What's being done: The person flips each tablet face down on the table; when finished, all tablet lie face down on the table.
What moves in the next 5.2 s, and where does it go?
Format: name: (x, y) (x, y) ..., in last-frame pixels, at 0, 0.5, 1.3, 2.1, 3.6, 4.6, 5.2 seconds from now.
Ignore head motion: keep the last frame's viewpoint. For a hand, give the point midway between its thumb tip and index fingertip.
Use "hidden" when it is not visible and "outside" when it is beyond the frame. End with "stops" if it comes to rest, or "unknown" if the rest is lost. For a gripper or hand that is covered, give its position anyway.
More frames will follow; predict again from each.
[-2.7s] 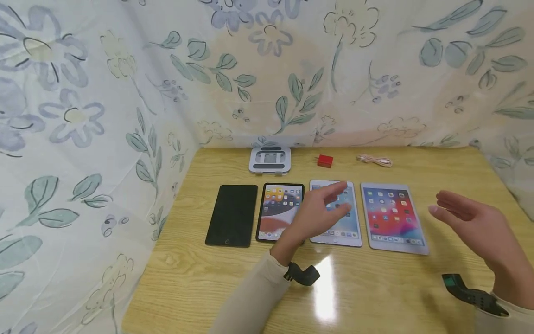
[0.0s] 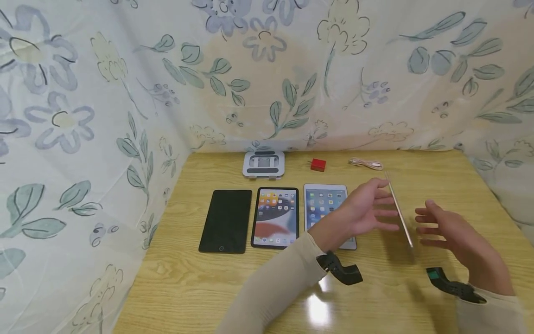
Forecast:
small gold tablet with white bezel: (328, 213) (328, 213) (328, 213) (328, 213) (364, 212) (335, 211) (336, 218)
left hand: (398, 187) (379, 196) (373, 208) (309, 212) (364, 188) (322, 178) (316, 190)
right hand: (425, 208) (427, 211) (431, 206) (378, 208) (386, 193) (362, 206) (363, 207)

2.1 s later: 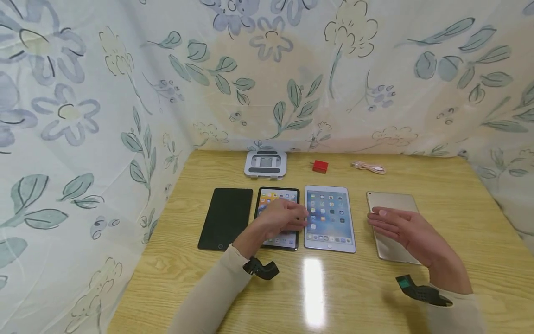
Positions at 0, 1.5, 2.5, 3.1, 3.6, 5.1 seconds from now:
small gold tablet with white bezel: (329, 218) (365, 215) (337, 213) (336, 220) (343, 221) (342, 220)
left hand: (310, 214) (366, 191) (324, 179) (318, 192) (322, 197) (264, 202)
right hand: (380, 212) (388, 197) (363, 209) (364, 210) (371, 213) (353, 205)

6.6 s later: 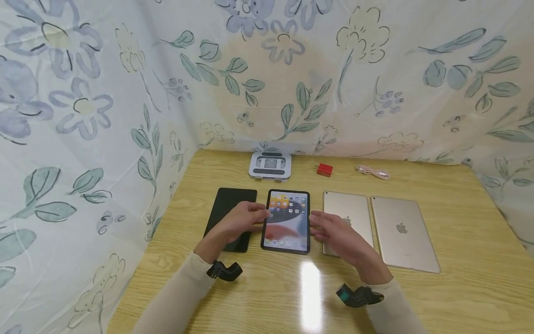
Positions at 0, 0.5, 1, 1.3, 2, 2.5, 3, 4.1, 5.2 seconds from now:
lavender-gray tablet with thin black bezel: (287, 220) (289, 220) (295, 218) (304, 218) (308, 215) (293, 211) (287, 214) (293, 218) (294, 219)
left hand: (269, 210) (269, 209) (275, 210) (294, 205) (314, 197) (290, 192) (278, 193) (281, 207) (278, 208)
right hand: (313, 216) (312, 218) (317, 214) (325, 211) (321, 201) (309, 212) (304, 214) (315, 217) (315, 217)

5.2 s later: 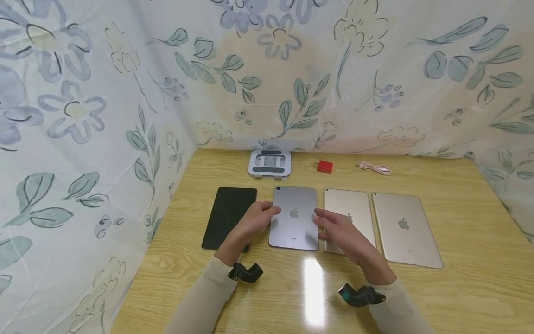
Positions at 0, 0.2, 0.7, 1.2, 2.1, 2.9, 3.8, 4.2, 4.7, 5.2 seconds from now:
dark gray tablet with black front: (229, 218) (229, 218) (229, 218) (229, 218) (230, 219) (239, 216) (252, 214) (256, 210) (249, 205) (239, 204)
left hand: (278, 207) (278, 207) (257, 202) (219, 204) (206, 207) (217, 207) (268, 203) (262, 193) (245, 185) (231, 180)

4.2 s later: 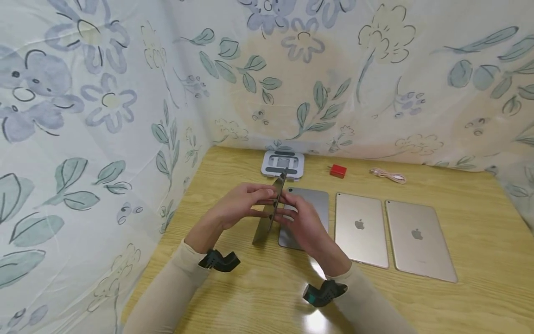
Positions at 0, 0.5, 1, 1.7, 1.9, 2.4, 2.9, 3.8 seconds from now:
dark gray tablet with black front: (270, 209) (264, 203) (253, 202) (252, 206) (252, 208) (254, 210) stops
left hand: (277, 192) (261, 183) (247, 178) (236, 183) (236, 186) (239, 194) (243, 199) unknown
right hand: (282, 194) (274, 188) (262, 194) (273, 206) stops

